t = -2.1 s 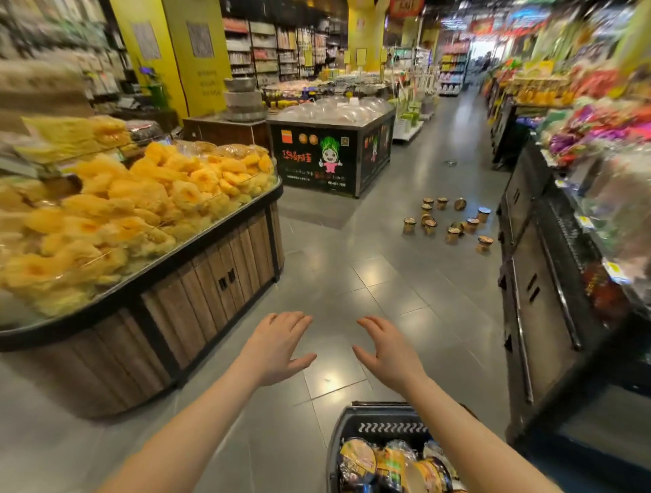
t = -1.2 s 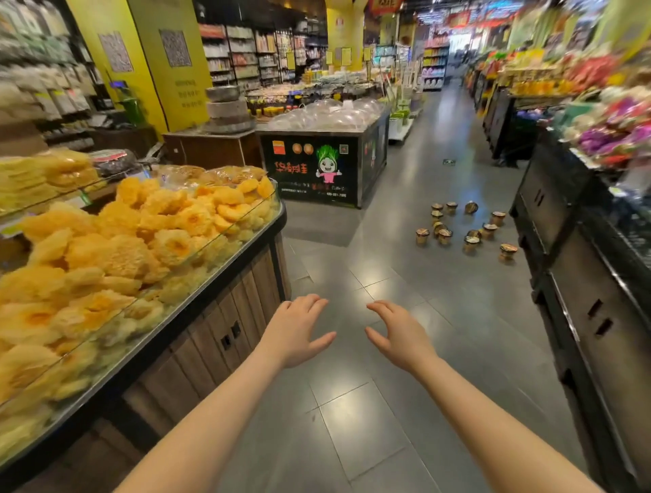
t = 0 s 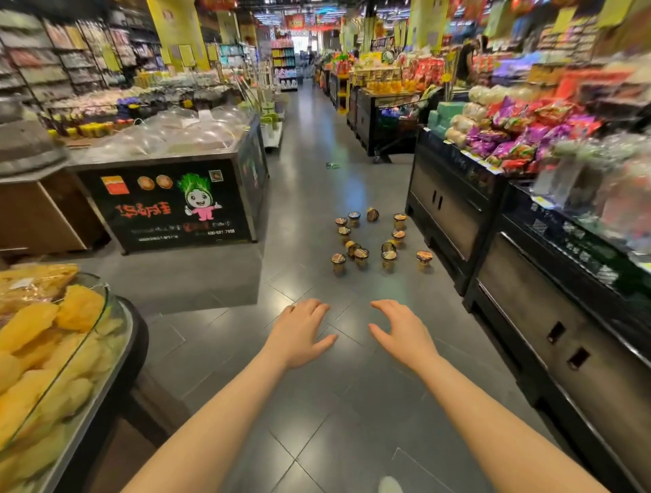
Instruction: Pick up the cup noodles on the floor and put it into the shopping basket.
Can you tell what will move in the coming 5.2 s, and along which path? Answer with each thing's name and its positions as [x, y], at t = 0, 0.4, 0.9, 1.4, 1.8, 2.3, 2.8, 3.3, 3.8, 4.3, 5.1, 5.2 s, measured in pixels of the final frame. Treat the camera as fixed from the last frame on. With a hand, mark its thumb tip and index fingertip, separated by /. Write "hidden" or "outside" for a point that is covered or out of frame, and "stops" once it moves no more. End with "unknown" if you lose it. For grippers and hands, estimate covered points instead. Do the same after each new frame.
yellow cup noodles with black and orange lid: [361, 257] [361, 257] [361, 257] [361, 257] [361, 257] [361, 257] [361, 257] [361, 257] [365, 247] [373, 185] [377, 169] [380, 169]
yellow cup noodles with black and green lid: [390, 260] [390, 260] [390, 260] [390, 260] [390, 260] [390, 260] [390, 260] [390, 260] [386, 249] [396, 190] [403, 181] [407, 182]
left hand: [337, 335]/[328, 307] [365, 241]/[355, 231] [357, 201]/[352, 198] [361, 178]/[360, 177] [383, 168]/[380, 166] [376, 184]/[375, 181] [370, 210]/[366, 214] [370, 255]/[365, 246] [371, 247]/[366, 242] [377, 180]/[373, 182] [381, 166]/[386, 163] [384, 165]/[390, 164]
right hand: [371, 323]/[372, 301] [386, 237]/[386, 224] [378, 206]/[379, 198] [381, 183]/[384, 178] [398, 168]/[399, 164] [396, 183]/[397, 182] [387, 206]/[390, 212] [383, 255]/[383, 247] [383, 248]/[384, 243] [392, 181]/[395, 187] [399, 170]/[405, 170] [402, 170]/[409, 170]

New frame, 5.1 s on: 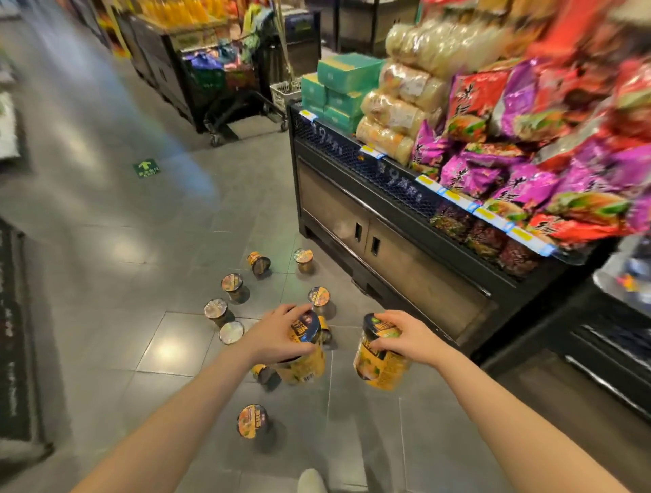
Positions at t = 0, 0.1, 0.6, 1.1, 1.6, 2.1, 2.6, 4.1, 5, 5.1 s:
yellow cup noodles with black and orange lid: [302, 351] [318, 364] outside outside outside hidden hidden hidden hidden hidden
yellow cup noodles with black and green lid: [381, 353] [400, 365] outside outside outside hidden hidden hidden hidden hidden
left hand: [315, 346]/[311, 304] [334, 361]/[328, 315] outside/[462, 430] outside unknown
right hand: [370, 344]/[373, 316] [390, 356]/[391, 325] outside/[561, 460] outside unknown

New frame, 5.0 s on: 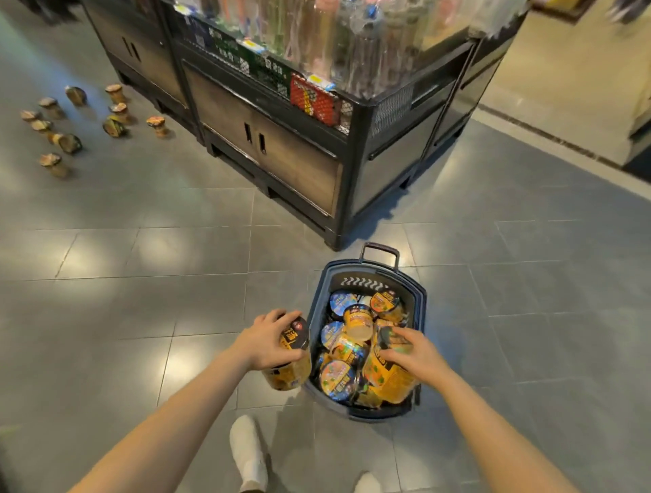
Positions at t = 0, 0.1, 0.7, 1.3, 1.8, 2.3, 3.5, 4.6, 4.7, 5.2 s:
yellow cup noodles with black and orange lid: [289, 356] [320, 366] [342, 334] [319, 324] [331, 343] [342, 326] [339, 393] stops
yellow cup noodles with black and green lid: [393, 366] [417, 375] [422, 333] [356, 295] [341, 301] stops
yellow cup noodles with glossy orange lid: [333, 334] [333, 334] [333, 334] [333, 334] [333, 334] [333, 334] [336, 334] [330, 361] [329, 360] [336, 327]
left hand: [307, 354]/[300, 311] [339, 365]/[326, 319] [360, 329]/[337, 299] [327, 317]/[300, 304] [340, 336]/[310, 327] [350, 320]/[321, 312] [353, 362]/[334, 354] [324, 389]/[293, 391] [325, 384]/[296, 386] [353, 362]/[329, 350]
right hand: [375, 355]/[388, 331] [406, 365]/[411, 342] [414, 320]/[414, 304] [348, 285]/[349, 272] [347, 296]/[341, 281] [351, 314]/[332, 289] [344, 338]/[344, 317] [336, 363]/[322, 343] [336, 366]/[325, 345] [347, 343]/[330, 316]

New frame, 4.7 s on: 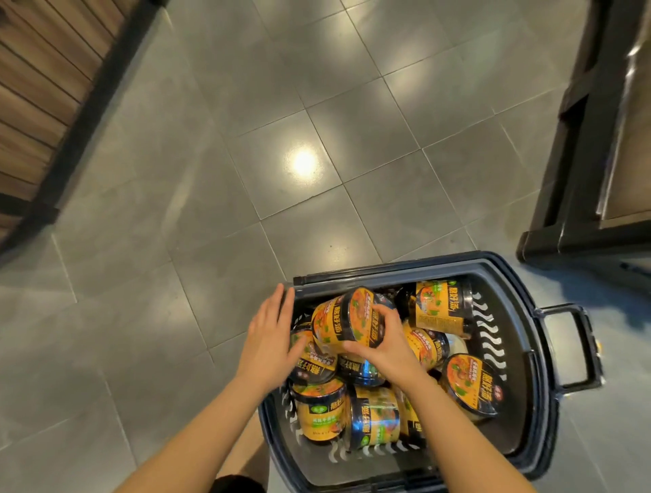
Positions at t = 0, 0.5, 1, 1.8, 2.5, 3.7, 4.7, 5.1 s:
yellow cup noodles with glossy orange lid: [347, 321] [408, 316] [383, 319] [388, 327] [388, 327] hidden hidden hidden
left hand: [308, 330]/[287, 285] [360, 361]/[363, 312] [358, 361]/[364, 323] [320, 317]/[329, 225] unknown
right hand: [338, 344]/[366, 306] [385, 347]/[420, 296] [368, 343]/[393, 294] [431, 340]/[467, 277] unknown

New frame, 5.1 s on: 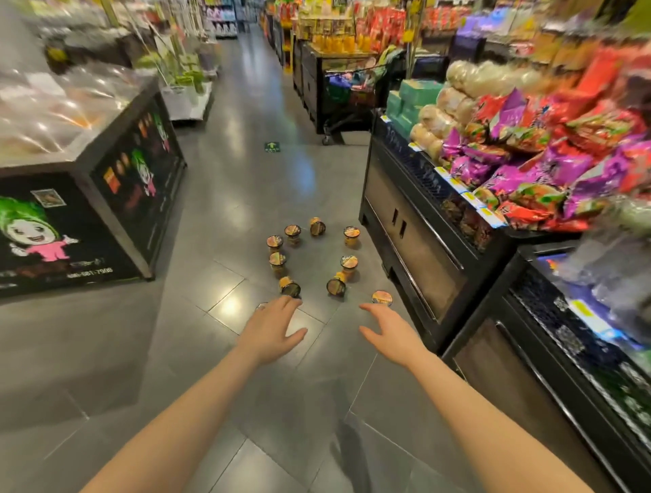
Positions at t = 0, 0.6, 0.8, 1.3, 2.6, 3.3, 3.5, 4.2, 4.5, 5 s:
yellow cup noodles with orange picture lid: [261, 308] [261, 308] [261, 308] [261, 308] [265, 309] [259, 203] [263, 180] [268, 171] [285, 173] [318, 208]
yellow cup noodles with black and green lid: [290, 289] [290, 289] [290, 289] [290, 289] [283, 286] [288, 199] [293, 182] [312, 186] [327, 191] [366, 223]
left hand: [307, 328]/[301, 301] [298, 226]/[293, 222] [281, 211]/[276, 206] [260, 207]/[250, 213] [277, 306]/[259, 303] [269, 196]/[247, 197] [273, 175]/[252, 173] [274, 169]/[267, 157] [290, 175]/[286, 158] [328, 213]/[319, 188]
right hand: [360, 326]/[360, 303] [330, 232]/[333, 222] [313, 215]/[316, 206] [291, 203]/[288, 198] [282, 286]/[276, 283] [283, 191]/[282, 189] [288, 166]/[290, 173] [310, 165]/[316, 173] [327, 169]/[333, 178] [372, 204]/[371, 203]

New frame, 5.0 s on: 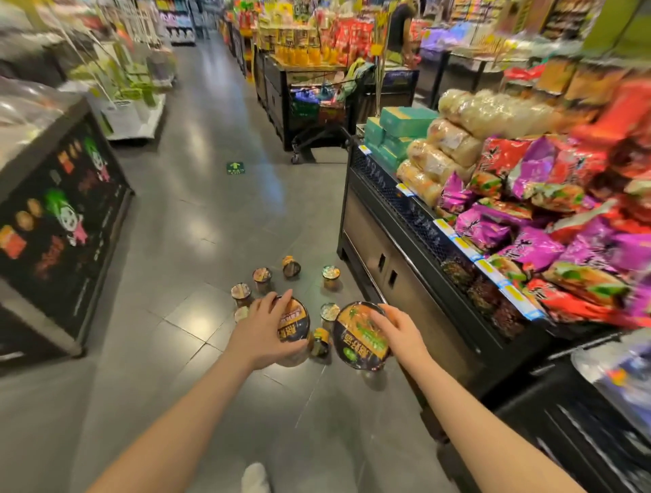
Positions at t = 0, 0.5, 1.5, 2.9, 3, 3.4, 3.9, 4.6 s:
yellow cup noodles with orange picture lid: [291, 327] [285, 481] hidden hidden hidden hidden hidden hidden
yellow cup noodles with black and green lid: [362, 335] outside hidden hidden hidden hidden hidden hidden
left hand: [307, 341]/[290, 289] outside/[291, 395] unknown
right hand: [371, 315]/[369, 311] [411, 463]/[409, 467] unknown

